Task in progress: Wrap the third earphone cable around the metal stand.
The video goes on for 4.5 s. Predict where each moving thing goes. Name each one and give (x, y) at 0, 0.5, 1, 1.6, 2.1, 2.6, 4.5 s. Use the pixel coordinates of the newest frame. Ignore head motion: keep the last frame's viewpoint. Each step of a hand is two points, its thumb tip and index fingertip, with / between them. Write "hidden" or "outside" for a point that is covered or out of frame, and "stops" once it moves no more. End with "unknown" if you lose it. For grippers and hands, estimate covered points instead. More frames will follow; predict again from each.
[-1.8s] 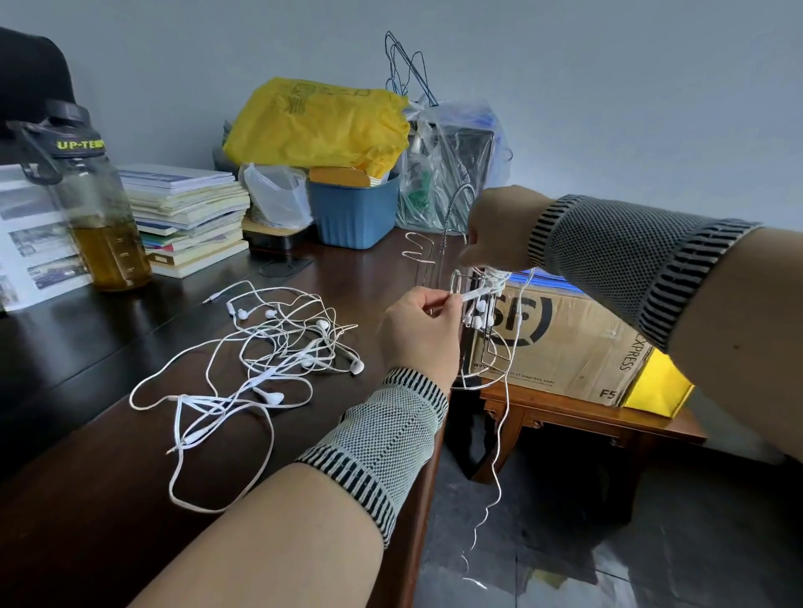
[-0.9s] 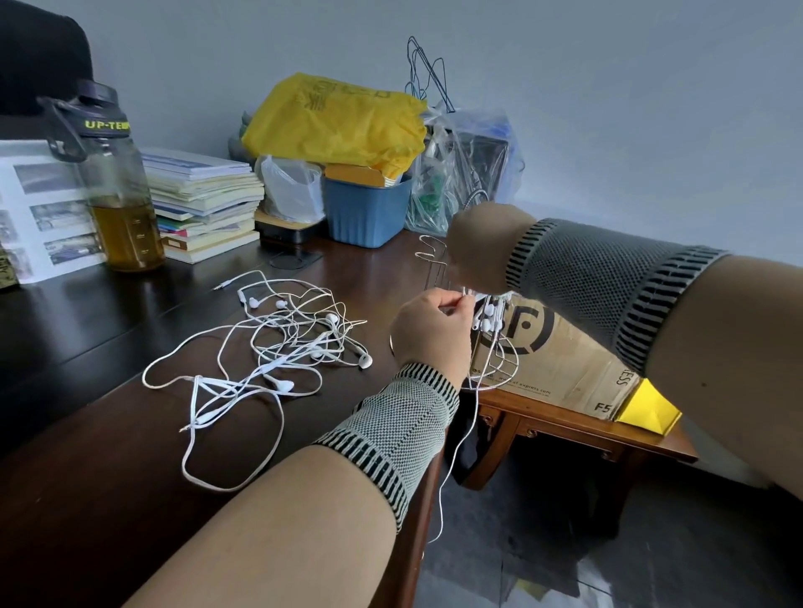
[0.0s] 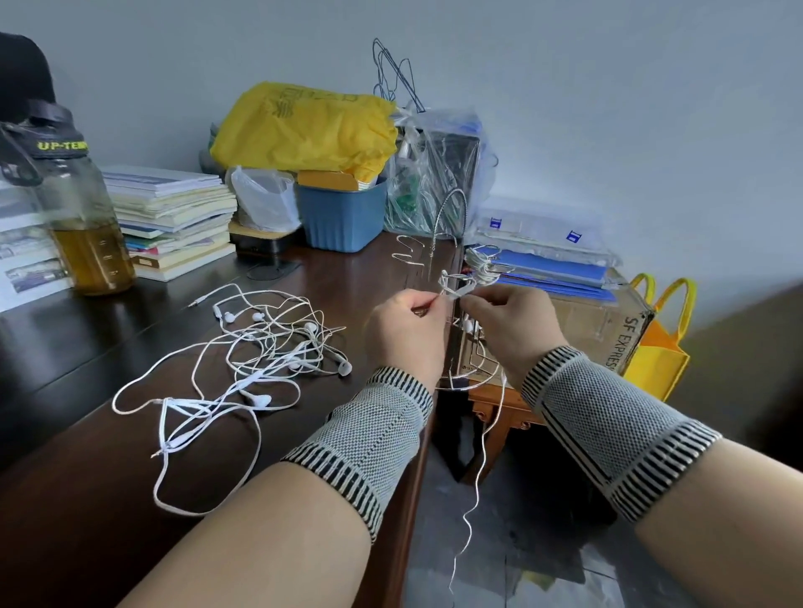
white earphone cable: (457, 287) (442, 284) (414, 280) (424, 288) stops
metal wire stand with hooks: (448, 295) (436, 293) (408, 290) stops
left hand: (442, 288)/(438, 293) (434, 289)/(432, 286) (411, 285)/(411, 286) (416, 284)/(416, 288) stops
right hand: (460, 296)/(458, 301) (457, 293)/(449, 303) (427, 290)/(420, 304) (467, 310)/(469, 320) (423, 234)/(440, 242) (395, 266)/(406, 264) (391, 256)/(404, 257)

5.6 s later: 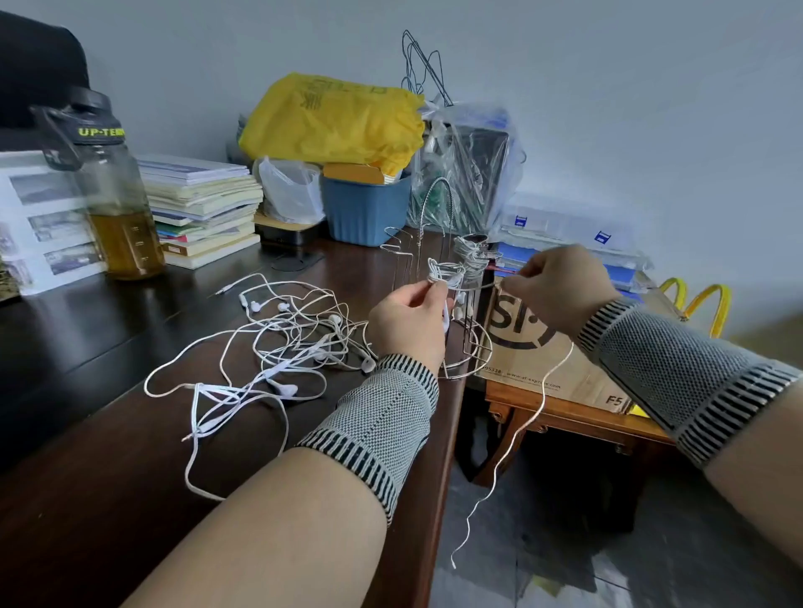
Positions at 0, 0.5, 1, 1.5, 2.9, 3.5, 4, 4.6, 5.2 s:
white earphone cable: (448, 278) (451, 276) (450, 285) (446, 283) (467, 303) (469, 303) (469, 294) (465, 296) (463, 295)
left hand: (439, 284)/(441, 285) (444, 280)/(443, 285) (441, 283)/(441, 286) (442, 285)/(442, 287) (438, 298)/(448, 343) (465, 318)/(471, 325) (464, 253)/(460, 265) (440, 270)/(419, 306) (437, 279)/(416, 321)

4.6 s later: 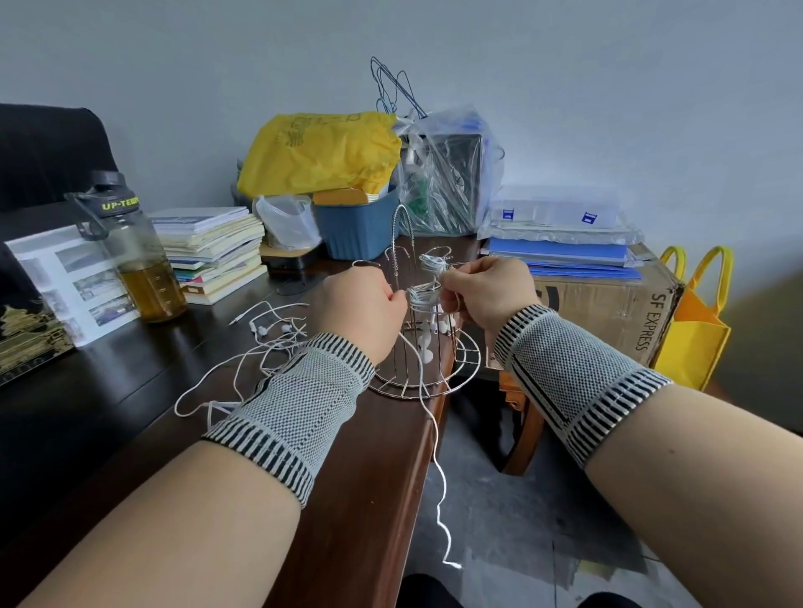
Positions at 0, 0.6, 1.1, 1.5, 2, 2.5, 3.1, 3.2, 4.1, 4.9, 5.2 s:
left hand: (399, 280)/(382, 314) (397, 289)/(382, 327) (422, 329)/(405, 362) (416, 357)/(422, 356) (408, 298)/(413, 306) (416, 281)/(423, 297) (402, 269)/(410, 300) (399, 271)/(405, 316) (407, 318)/(409, 321) (390, 326)/(393, 329) (396, 279)/(401, 286)
right hand: (445, 277)/(448, 284) (447, 279)/(455, 281) (443, 288)/(450, 292) (424, 329)/(410, 315) (438, 301)/(441, 308) (442, 297)/(439, 305) (441, 293)/(439, 303) (442, 290)/(442, 302) (431, 316)/(429, 306) (421, 304)/(421, 310) (418, 296)/(418, 312)

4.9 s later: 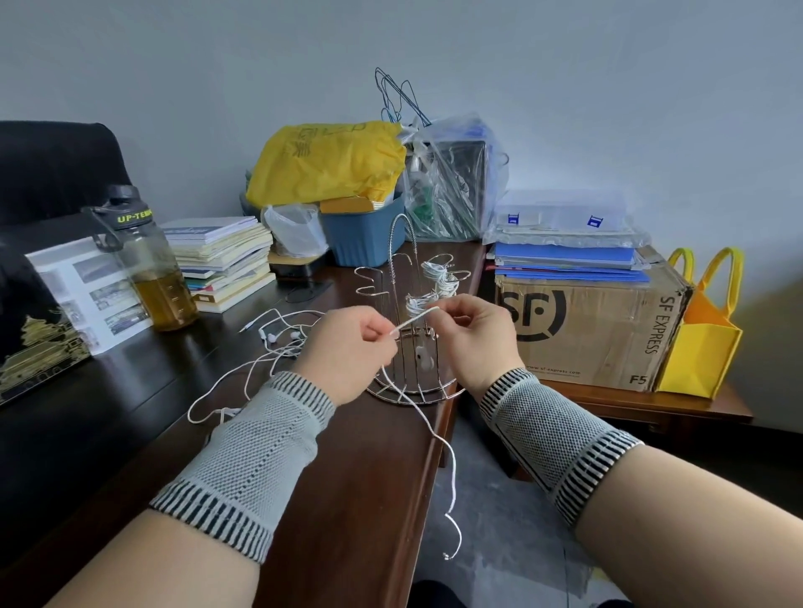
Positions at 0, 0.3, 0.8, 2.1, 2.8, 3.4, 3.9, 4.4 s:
left hand: (396, 334)/(400, 336) (402, 287)/(407, 294) (390, 292)/(408, 321) (414, 321)/(423, 318) (399, 275)/(399, 315) (391, 303)/(382, 334) (406, 324)/(402, 335) (414, 316)/(416, 326)
right hand: (427, 311)/(427, 317) (424, 304)/(425, 319) (435, 297)/(428, 311) (417, 326)/(415, 325) (437, 303)/(434, 315) (428, 294)/(429, 311) (430, 317)/(432, 313) (416, 330)/(408, 321)

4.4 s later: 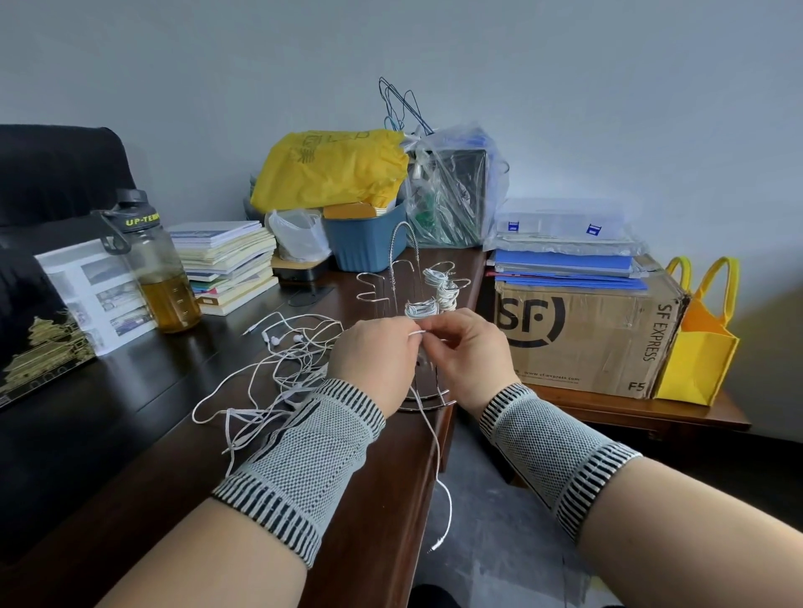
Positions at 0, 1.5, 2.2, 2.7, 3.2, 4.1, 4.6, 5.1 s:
left hand: (417, 320)/(419, 330) (398, 305)/(385, 335) (409, 333)/(420, 327) (420, 331)/(431, 324) (407, 312)/(415, 318) (385, 311)/(387, 344) (399, 333)/(406, 364) (380, 319)/(401, 359)
right hand: (418, 334)/(411, 325) (438, 305)/(431, 322) (437, 324)/(440, 322) (423, 336)/(421, 333) (426, 317)/(431, 332) (435, 309)/(428, 325) (435, 311)/(435, 324) (437, 312)/(435, 323)

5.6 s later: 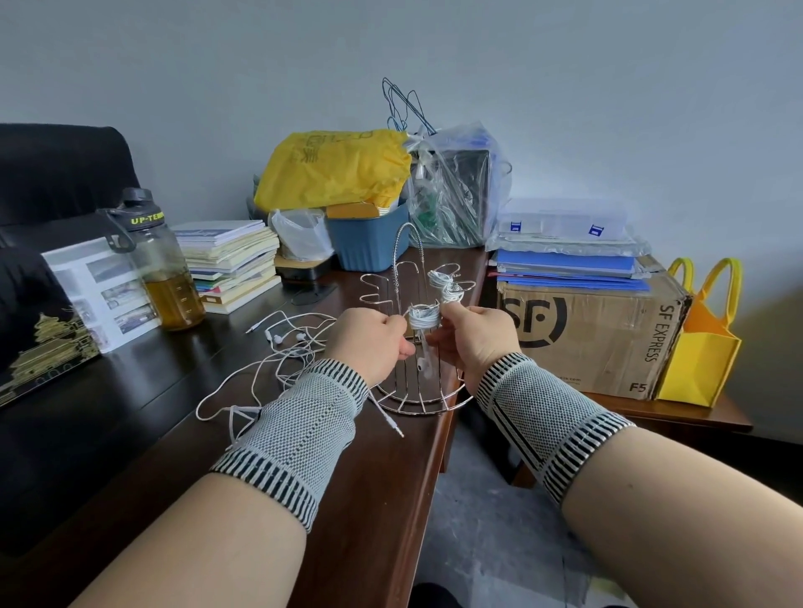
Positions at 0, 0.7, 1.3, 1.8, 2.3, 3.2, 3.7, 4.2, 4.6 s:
white earphone cable: (423, 317) (423, 317) (423, 320) (420, 319) (436, 322) (434, 317) (437, 320) (439, 327) (430, 357)
left hand: (391, 320)/(408, 357) (426, 335)/(422, 356) (396, 333)/(400, 349) (408, 324)/(416, 314) (426, 322)/(423, 320) (433, 324)/(421, 323) (436, 322)/(423, 325) (435, 321)/(421, 326) (430, 327)/(417, 333)
right hand: (441, 312)/(437, 322) (418, 316)/(429, 347) (421, 337)/(423, 345) (425, 320)/(424, 328) (449, 329)/(445, 341) (464, 278)/(471, 285) unknown

